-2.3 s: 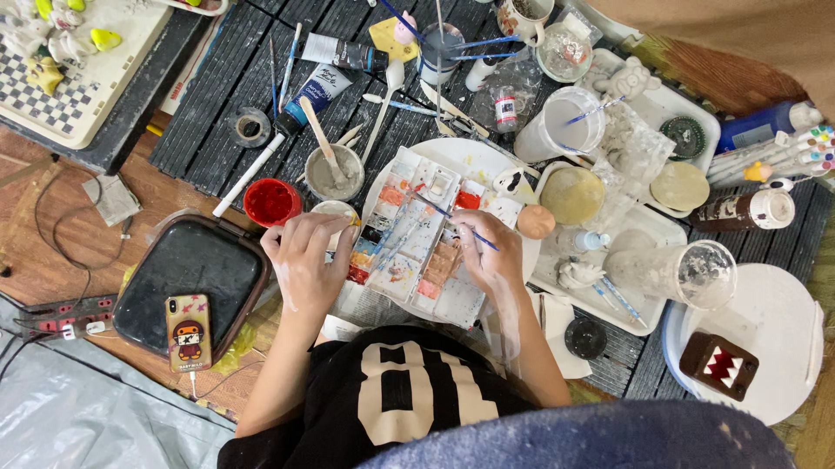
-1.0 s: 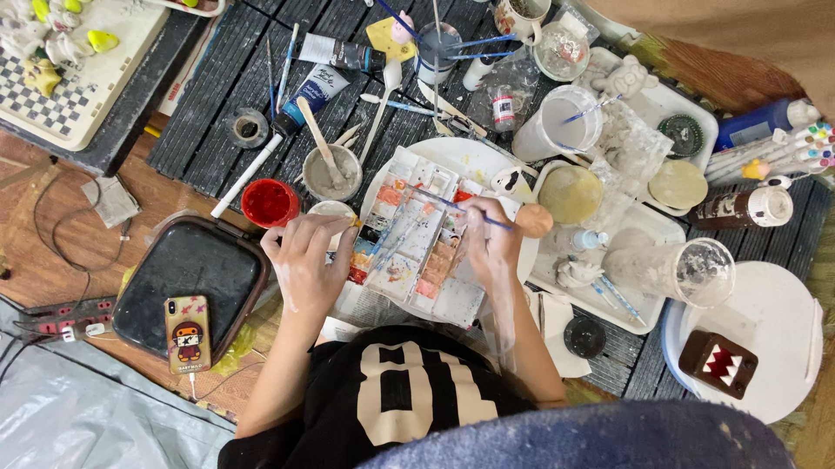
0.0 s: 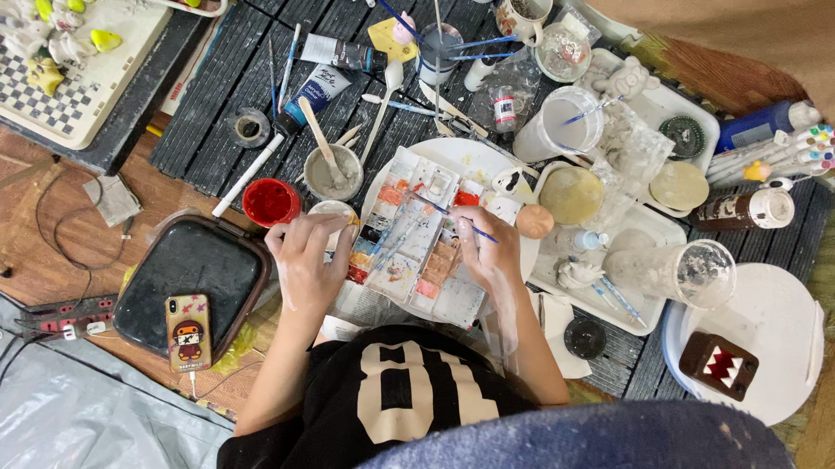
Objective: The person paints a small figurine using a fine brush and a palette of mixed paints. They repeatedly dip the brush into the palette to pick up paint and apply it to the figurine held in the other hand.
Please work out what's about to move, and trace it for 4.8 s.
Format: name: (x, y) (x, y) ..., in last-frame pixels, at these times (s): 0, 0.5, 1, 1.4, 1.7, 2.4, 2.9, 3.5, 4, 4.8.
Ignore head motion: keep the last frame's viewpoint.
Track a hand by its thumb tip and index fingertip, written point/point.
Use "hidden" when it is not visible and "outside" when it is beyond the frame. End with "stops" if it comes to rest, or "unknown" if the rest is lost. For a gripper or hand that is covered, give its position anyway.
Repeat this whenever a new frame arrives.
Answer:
blue-handled fine paintbrush: (454, 218) (456, 217) (459, 218) (451, 217) (451, 216) (449, 216) (417, 248) (389, 240) (388, 233) (388, 221)
small yellow paint bottle: (355, 221) (355, 222) (357, 224) (358, 224) (359, 227) (381, 246) (391, 229) (385, 224) (410, 226) (420, 236)
left hand: (350, 230)/(342, 223) (350, 229)/(342, 224) (351, 231)/(344, 225) (353, 233)/(347, 225) (353, 233)/(347, 225) (374, 245)/(378, 241) (377, 226)/(385, 232) (368, 223)/(377, 222) (397, 228)/(400, 225) (419, 240)/(415, 239)
right hand: (459, 219)/(455, 214) (462, 218)/(456, 214) (466, 217)/(458, 214) (457, 219)/(453, 214) (459, 218)/(453, 214) (452, 218)/(454, 214) (426, 257)/(431, 244) (438, 201)/(444, 189) (430, 233)/(444, 223) (435, 240)/(433, 230)

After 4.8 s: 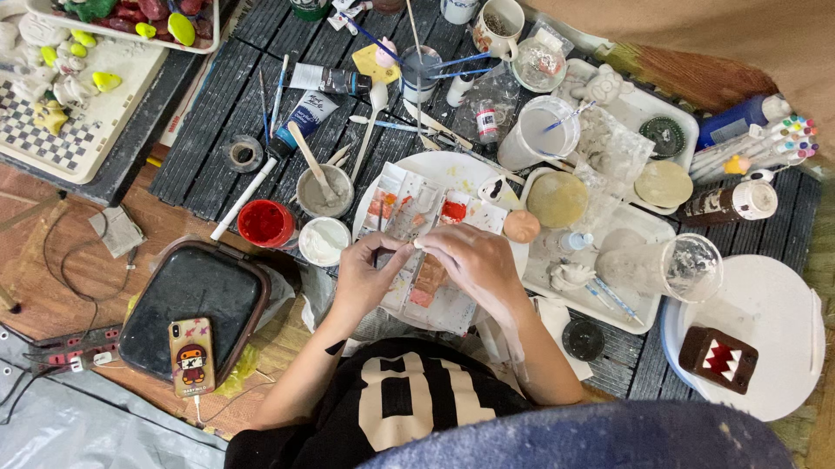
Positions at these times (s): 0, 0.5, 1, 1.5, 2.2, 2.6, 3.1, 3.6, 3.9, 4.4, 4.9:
blue-handled fine paintbrush: (378, 234) (386, 239) (374, 221) (382, 219) (383, 215) (358, 202) (338, 193) (329, 250) (371, 269) (371, 281) (385, 264)
small yellow paint bottle: (410, 246) (419, 255) (432, 248) (443, 238) (433, 248) (417, 222) (409, 176) (367, 106) stops
clear spray bottle with light blue nozzle: (569, 242) (569, 242) (569, 242) (569, 242) (569, 242) (569, 242) (569, 242) (569, 242) (576, 253) (611, 255) (431, 214)
left hand: (410, 250)/(406, 250) (417, 260)/(410, 259) (428, 260)/(425, 242) (427, 267)/(434, 252) (431, 263)/(431, 252) (418, 256)/(408, 231) (391, 228)/(389, 218) (368, 278)/(366, 271) (389, 274)/(390, 271) (399, 299)/(394, 294) (407, 280)/(404, 276)
right hand: (423, 249)/(421, 240) (441, 264)/(429, 252) (442, 254)/(454, 246) (452, 235)/(446, 258) (449, 241)/(420, 272) (438, 223)/(441, 255) (416, 174)/(421, 210) (635, 236)/(669, 222) (559, 276)/(603, 247) (595, 257)/(627, 239) (426, 228)/(394, 183)

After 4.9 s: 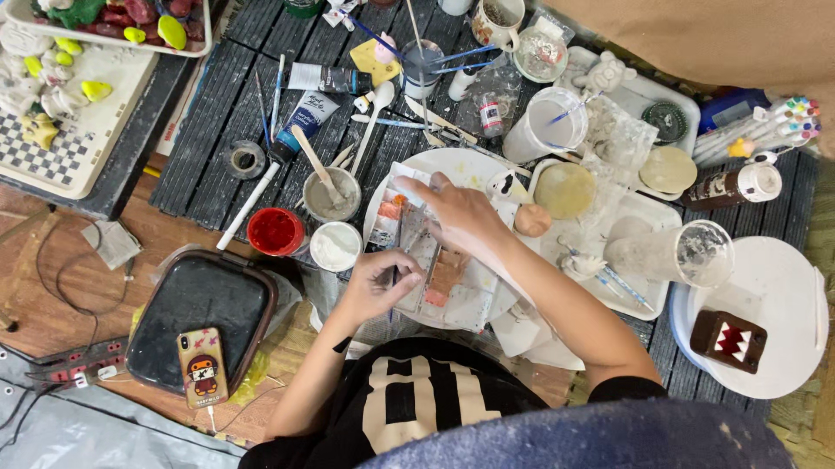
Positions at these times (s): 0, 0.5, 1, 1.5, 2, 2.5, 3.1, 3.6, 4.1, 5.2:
blue-handled fine paintbrush: (395, 261) (387, 254) (387, 254) (389, 253) (377, 264) (372, 266) (407, 263) (453, 218) (459, 218) (458, 210)
clear spray bottle with light blue nozzle: (437, 208) (426, 211) (427, 212) (440, 198) (659, 218) (574, 218) (569, 223) stops
left hand: (418, 276)/(415, 272) (404, 262)/(403, 265) (402, 262)/(401, 265) (399, 260)/(399, 262) (382, 264)/(385, 266) (366, 249)/(384, 260) (359, 225)/(394, 226) (374, 268)/(371, 242) (368, 295)/(358, 285) (352, 290)/(342, 280)
right hand: (433, 222)/(400, 179) (430, 219)/(398, 182) (438, 211)/(394, 184) (433, 214)/(421, 169) (627, 218)/(689, 191) (559, 217)/(586, 194) (401, 268)/(397, 237) (439, 218)/(438, 214) (451, 215)/(439, 212) (451, 209)/(437, 207)

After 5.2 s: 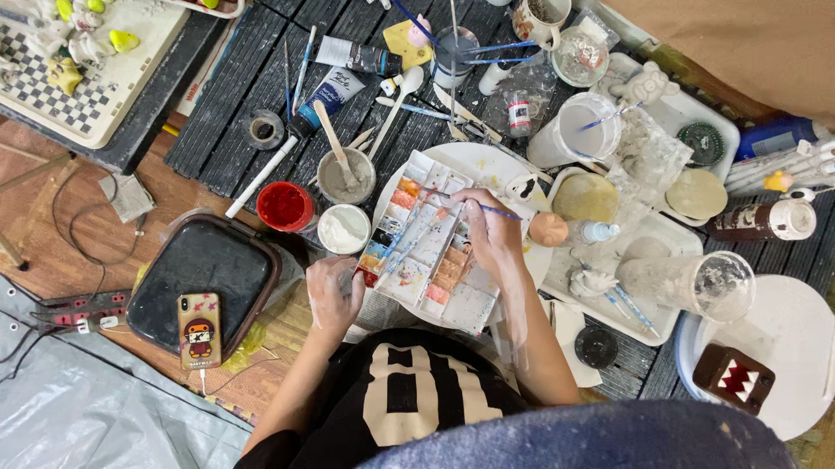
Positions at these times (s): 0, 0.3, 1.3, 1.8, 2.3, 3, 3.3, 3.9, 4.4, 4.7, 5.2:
blue-handled fine paintbrush: (478, 205) (481, 196) (448, 229) (469, 221) (467, 219) (469, 201) (477, 208) (472, 217) (471, 212) (474, 214) (461, 214)
right hand: (470, 203)/(456, 199) (480, 195)/(467, 192) (443, 229)/(440, 224) (466, 222)/(463, 217) (460, 215)/(461, 210) (471, 201)/(464, 196) (474, 207)/(470, 202) (466, 219)/(463, 209) (462, 215)/(458, 205) (465, 213)/(462, 204) (458, 216)/(452, 207)

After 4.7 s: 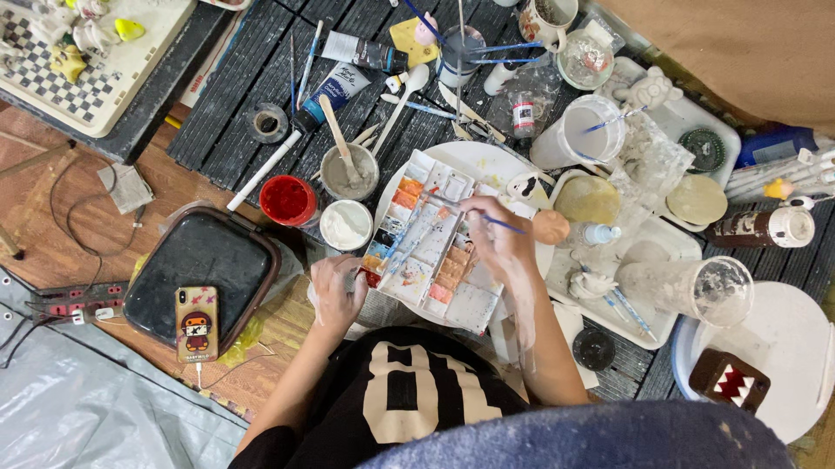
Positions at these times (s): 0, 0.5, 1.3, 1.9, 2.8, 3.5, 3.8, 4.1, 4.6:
blue-handled fine paintbrush: (479, 215) (466, 214) (471, 200) (473, 207) (460, 210) (472, 212) (474, 210) (478, 197) (468, 205)
right hand: (470, 214)/(467, 204) (463, 216)/(457, 207) (468, 203)/(463, 195) (475, 203)/(469, 202) (461, 209)/(456, 199) (466, 212)/(461, 202) (469, 208)/(466, 203) (480, 195)/(473, 192) (464, 204)/(462, 197)

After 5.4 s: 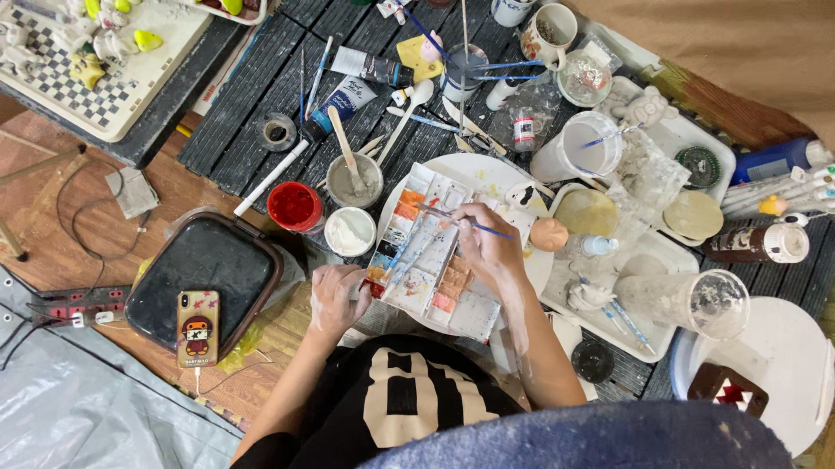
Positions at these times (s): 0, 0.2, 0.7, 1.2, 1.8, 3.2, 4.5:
blue-handled fine paintbrush: (465, 223) (464, 224) (453, 210) (464, 196) (471, 204) (479, 211) (458, 225)
right hand: (463, 221)/(460, 215) (461, 222)/(458, 215) (453, 212)/(447, 206) (466, 191)/(454, 192) (468, 203)/(462, 202) (476, 206)/(468, 203) (457, 229)/(453, 220)

